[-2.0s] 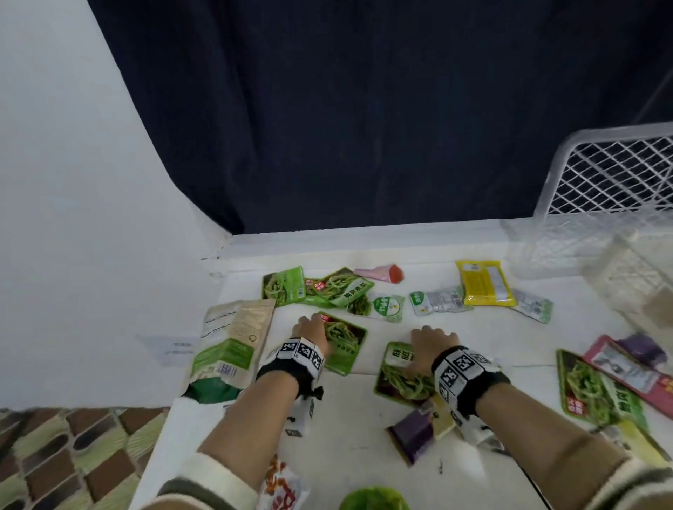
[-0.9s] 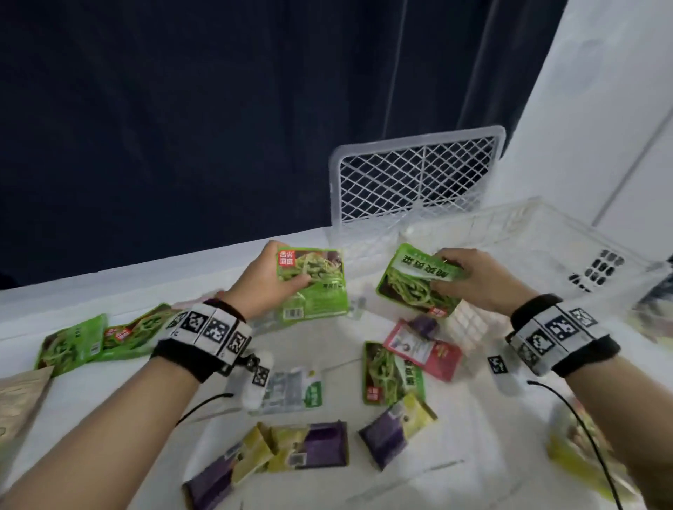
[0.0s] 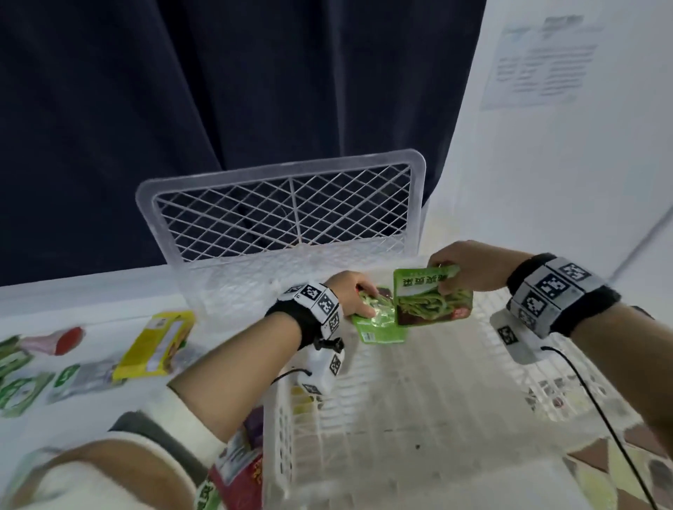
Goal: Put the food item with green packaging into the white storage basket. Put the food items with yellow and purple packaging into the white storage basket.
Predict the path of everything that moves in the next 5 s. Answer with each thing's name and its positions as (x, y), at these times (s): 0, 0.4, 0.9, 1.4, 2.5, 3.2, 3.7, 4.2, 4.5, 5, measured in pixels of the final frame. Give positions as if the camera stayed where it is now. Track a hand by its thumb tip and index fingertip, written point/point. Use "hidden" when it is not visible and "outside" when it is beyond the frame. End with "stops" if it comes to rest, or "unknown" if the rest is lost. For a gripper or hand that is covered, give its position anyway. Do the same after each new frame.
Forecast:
green vegetable snack packet: (379, 319) (375, 339) (311, 322) (346, 355) hidden hidden hidden hidden hidden hidden
green vegetable snack packet: (431, 295) (428, 323) (402, 341) (396, 334) (315, 345) (322, 341) stops
yellow and purple cake packet: outside outside outside outside outside outside outside (153, 421) (321, 362) (346, 427)
yellow and purple cake packet: outside outside outside outside outside outside outside (282, 422) (414, 368) (432, 357)
left hand: (375, 314)/(376, 297) (361, 339)/(361, 320) (352, 352)/(347, 352) (353, 337)/(342, 339) (184, 424)/(188, 423) outside outside (157, 422)/(170, 414) (323, 370)/(327, 349) (351, 430)/(352, 413)
right hand: (441, 288)/(433, 282) (435, 312)/(425, 305) (405, 335)/(399, 305) (410, 349)/(417, 311) (313, 328)/(335, 322) outside outside (297, 400)/(299, 395) (420, 348)/(410, 361) (424, 342)/(410, 339)

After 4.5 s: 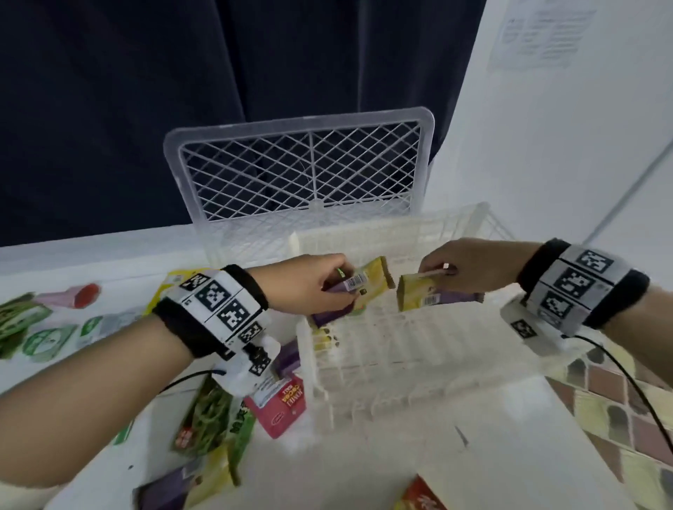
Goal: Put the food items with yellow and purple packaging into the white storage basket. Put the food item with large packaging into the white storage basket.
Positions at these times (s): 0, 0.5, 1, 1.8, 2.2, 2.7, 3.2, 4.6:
yellow and purple cake packet: (352, 289) (370, 351) (364, 378) hidden hidden hidden hidden hidden
yellow and purple cake packet: (434, 291) (438, 295) (413, 320) (362, 374) stops
large jackfruit chips bag: outside outside outside outside outside outside outside (283, 230)
green vegetable snack packet: (17, 318) (17, 318) (17, 318) (17, 318) (17, 318) (5, 315) outside (384, 266)
left hand: (355, 295)/(355, 281) (372, 355)/(370, 345) (348, 353)/(337, 356) (118, 491)/(127, 494) outside outside outside (271, 256)/(256, 209)
right hand: (436, 278)/(427, 290) (433, 282)/(420, 281) (406, 307)/(398, 307) (264, 316)/(274, 317) outside outside outside/(39, 303) (392, 261)/(386, 238)

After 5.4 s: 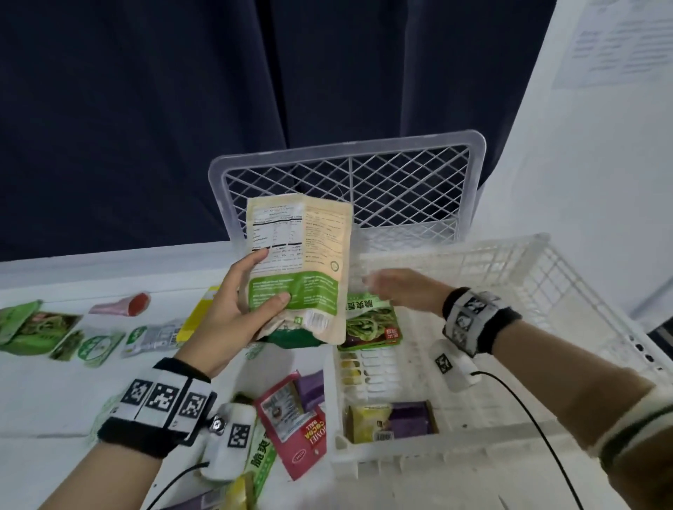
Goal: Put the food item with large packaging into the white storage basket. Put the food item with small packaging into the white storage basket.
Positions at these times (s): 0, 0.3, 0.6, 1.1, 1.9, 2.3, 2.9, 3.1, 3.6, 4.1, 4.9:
large jackfruit chips bag: (298, 269) (419, 267) (519, 306) (492, 321) (481, 332) (511, 329) (508, 331) (502, 330) (520, 323) stops
small white and green snack sachet: (154, 338) (154, 338) (154, 338) (154, 338) (154, 338) (154, 338) (154, 338) (154, 338) (154, 338) (165, 336) (135, 325)
left hand: (286, 297)/(274, 250) (376, 296)/(356, 246) (341, 330)/(316, 280) (340, 329)/(321, 284) (340, 328)/(322, 283) (341, 329)/(322, 283) (339, 331)/(320, 286) (340, 330)/(319, 289) (192, 362)/(200, 356) (151, 357)/(161, 323) (122, 325)/(131, 325)
right hand: (363, 286)/(360, 287) (436, 286)/(426, 264) (527, 323)/(531, 275) (486, 351)/(472, 293) (464, 339)/(481, 284) (487, 332)/(510, 292) (496, 354)/(507, 320) (495, 346)/(504, 317) (313, 304)/(314, 296) (205, 348)/(227, 335) (225, 329)/(238, 334)

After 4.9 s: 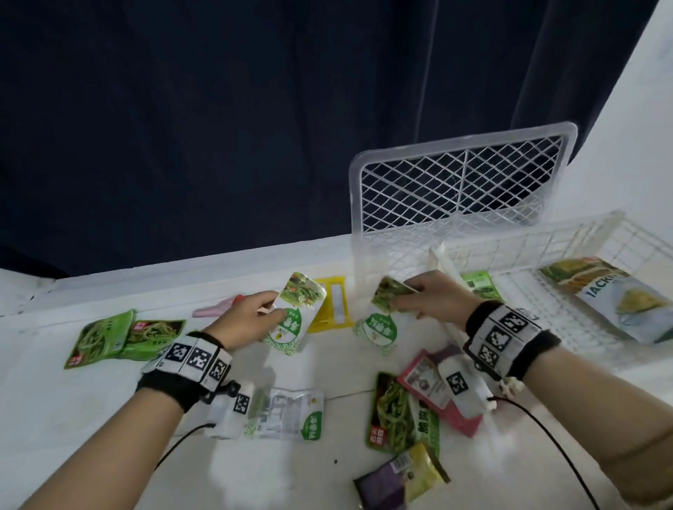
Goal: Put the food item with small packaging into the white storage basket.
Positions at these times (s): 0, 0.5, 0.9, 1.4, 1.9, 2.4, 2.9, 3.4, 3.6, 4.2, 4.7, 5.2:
small white and green snack sachet: (293, 312) (519, 256) (552, 317) (521, 353) stops
small white and green snack sachet: (383, 312) (600, 260) (603, 291) (539, 301) (519, 333) (525, 344) (529, 344) (533, 348) (522, 336) stops
left hand: (285, 312)/(293, 311) (514, 245)/(500, 230) (554, 307)/(543, 293) (502, 295)/(499, 300) (480, 296)/(447, 285) (478, 300)/(460, 303) (476, 302)/(465, 300) (476, 304)/(467, 303) (476, 304)/(467, 302) (477, 311)/(467, 310) (302, 380)/(303, 374) (187, 370)/(205, 354)
right hand: (393, 305)/(399, 310) (621, 254)/(610, 242) (603, 273)/(587, 266) (538, 291)/(499, 281) (512, 316)/(488, 316) (530, 359)/(478, 329) (522, 358)/(499, 341) (520, 362)/(485, 339) (501, 345)/(477, 325) (497, 335)/(491, 331) (420, 328)/(411, 328) (277, 406)/(290, 379)

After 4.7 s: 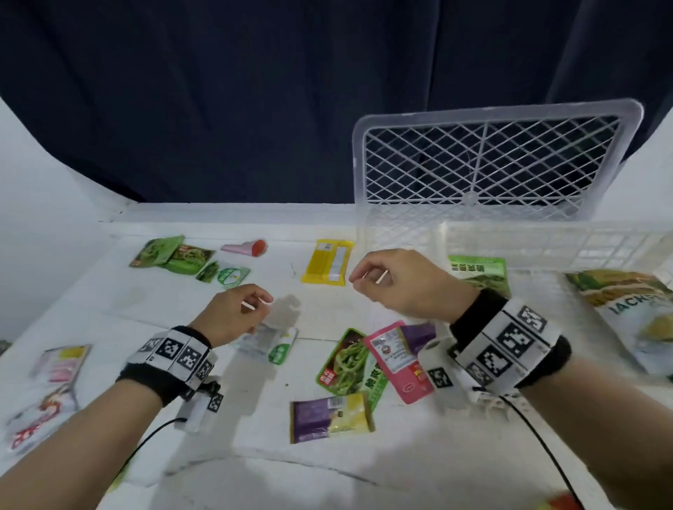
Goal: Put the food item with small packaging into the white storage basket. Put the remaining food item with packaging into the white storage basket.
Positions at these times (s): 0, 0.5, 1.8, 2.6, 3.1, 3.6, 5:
small white and green snack sachet: (225, 274) (227, 275) (280, 276) (451, 241) (495, 263) (508, 324) (483, 331)
small white and green snack sachet: (265, 342) (256, 336) (297, 331) (516, 307) (514, 308) hidden hidden
left hand: (268, 308)/(271, 304) (201, 286)/(219, 278) (283, 270)/(286, 257) (467, 230)/(464, 213) (520, 256)/(515, 246) (519, 314)/(517, 301) (339, 304)/(340, 306)
right hand: (356, 280)/(353, 281) (255, 329)/(277, 314) (310, 331)/(313, 320) (506, 300)/(498, 297) (527, 276)/(536, 281) (600, 258)/(603, 269) (420, 278)/(415, 276)

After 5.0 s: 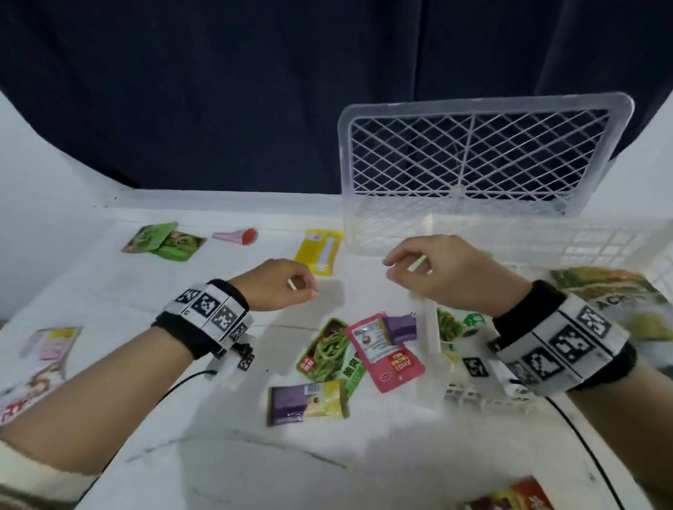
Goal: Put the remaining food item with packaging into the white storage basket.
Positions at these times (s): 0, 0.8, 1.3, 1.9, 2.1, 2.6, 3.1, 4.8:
yellow and purple cake packet: (306, 403) (284, 383) (226, 341) (257, 322) (255, 320) (378, 287) (572, 297) (483, 371)
green vegetable snack packet: (180, 246) (180, 246) (180, 246) (197, 264) (196, 286) (315, 236) (483, 243) (469, 274)
left hand: (316, 293)/(317, 295) (79, 377)/(94, 372) (134, 286)/(143, 285) (188, 270)/(185, 263) (189, 293)/(187, 267) (301, 223)/(295, 222) (491, 229)/(498, 216) (456, 265)/(466, 258)
right hand: (389, 268)/(387, 267) (275, 400)/(285, 388) (218, 352)/(227, 357) (250, 333)/(250, 329) (248, 330)/(249, 320) (369, 298)/(373, 291) (584, 291)/(578, 297) (490, 365)/(474, 353)

